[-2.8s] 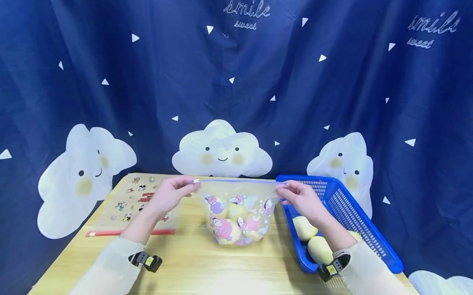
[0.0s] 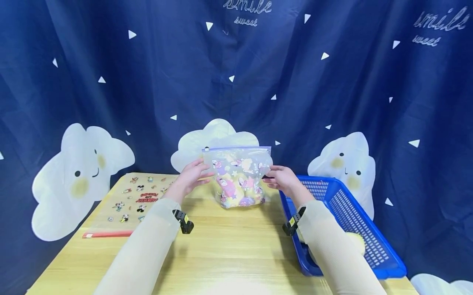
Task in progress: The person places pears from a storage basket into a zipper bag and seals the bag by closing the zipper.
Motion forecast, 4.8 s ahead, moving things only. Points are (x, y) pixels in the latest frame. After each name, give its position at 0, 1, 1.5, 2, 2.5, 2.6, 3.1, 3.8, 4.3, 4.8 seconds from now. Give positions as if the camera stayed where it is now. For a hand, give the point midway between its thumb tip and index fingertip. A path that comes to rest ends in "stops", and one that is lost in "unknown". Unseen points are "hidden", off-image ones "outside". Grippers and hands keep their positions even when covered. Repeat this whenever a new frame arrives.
purple-zipper bag of pears: (239, 178) (249, 174) stops
red-zipper Mickey bag: (136, 204) (136, 204) (154, 216) (175, 230) (200, 247) (208, 244) (227, 233) (236, 224) stops
left hand: (204, 163) (187, 196) unknown
right hand: (267, 171) (265, 190) (266, 204) (269, 202) (251, 209) (247, 211) (247, 206) (270, 202) (268, 199) (283, 191)

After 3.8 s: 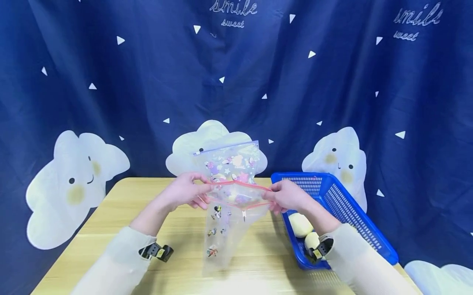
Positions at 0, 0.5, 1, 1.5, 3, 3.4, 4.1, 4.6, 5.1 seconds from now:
yellow pear: (300, 225) (300, 225) (300, 225) (301, 225) (274, 174) (251, 180) (231, 209) (218, 235) (218, 235)
left hand: (211, 190) (218, 193) (217, 193) (216, 192) (215, 192) (217, 194) (223, 187) (212, 180) (210, 182)
right hand: (263, 199) (261, 196) (275, 188) (291, 219) (276, 167) (250, 176) (234, 196) (282, 183) (320, 209)

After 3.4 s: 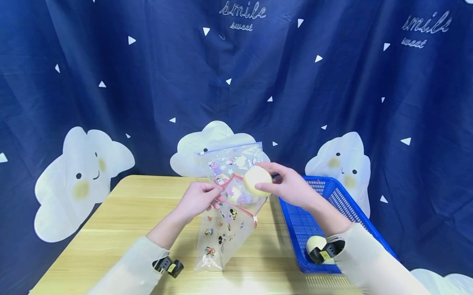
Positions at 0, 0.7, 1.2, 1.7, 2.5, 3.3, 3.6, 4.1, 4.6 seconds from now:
yellow pear: (257, 180) (236, 209) (220, 236) stops
yellow pear: (348, 238) (348, 238) (348, 238) (348, 238) hidden (343, 238) (339, 220) (322, 198) (289, 179)
left hand: (221, 194) (228, 187) (217, 180) (214, 182) stops
right hand: (255, 177) (238, 197) (287, 185) (324, 212) unknown

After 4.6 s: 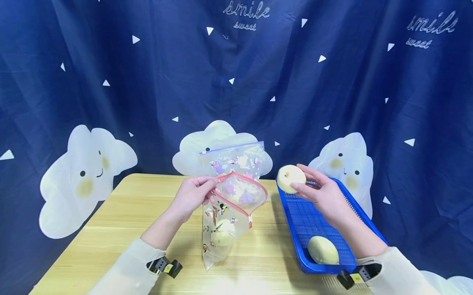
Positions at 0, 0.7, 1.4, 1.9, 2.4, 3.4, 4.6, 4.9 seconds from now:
yellow pear: (291, 179) (244, 184) (214, 213) stops
yellow pear: (323, 251) (323, 251) (323, 251) (323, 251) (323, 251) (321, 249) (263, 180) (243, 183)
right hand: (294, 173) (242, 181) (272, 176) (304, 194) (313, 220) (314, 246) (260, 176) (239, 181)

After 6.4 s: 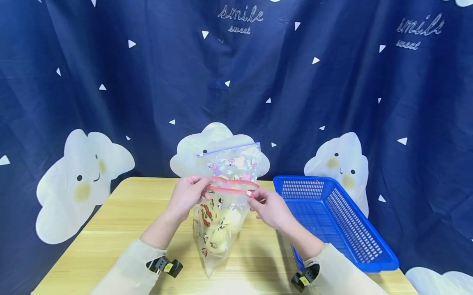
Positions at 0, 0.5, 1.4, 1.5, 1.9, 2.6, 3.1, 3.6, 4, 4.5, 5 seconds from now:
red-zipper Mickey bag: (222, 222) (241, 213) (246, 212) (246, 210) (245, 212) (240, 214) stops
left hand: (210, 181) (208, 191) (210, 188) (204, 188) (211, 189) (202, 183) (200, 185) (266, 179) (278, 184) (243, 183) (198, 181)
right hand: (247, 202) (263, 179) (284, 180) (287, 180) (281, 188) (283, 186) stops

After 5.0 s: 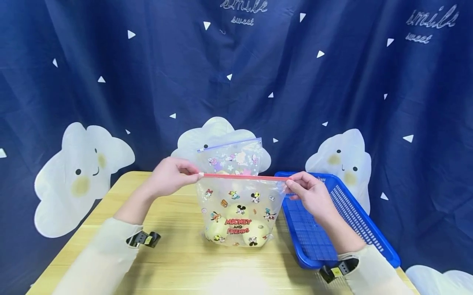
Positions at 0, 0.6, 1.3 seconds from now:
red-zipper Mickey bag: (240, 211) (240, 208) (241, 195)
right hand: (286, 183) (277, 183) (274, 180)

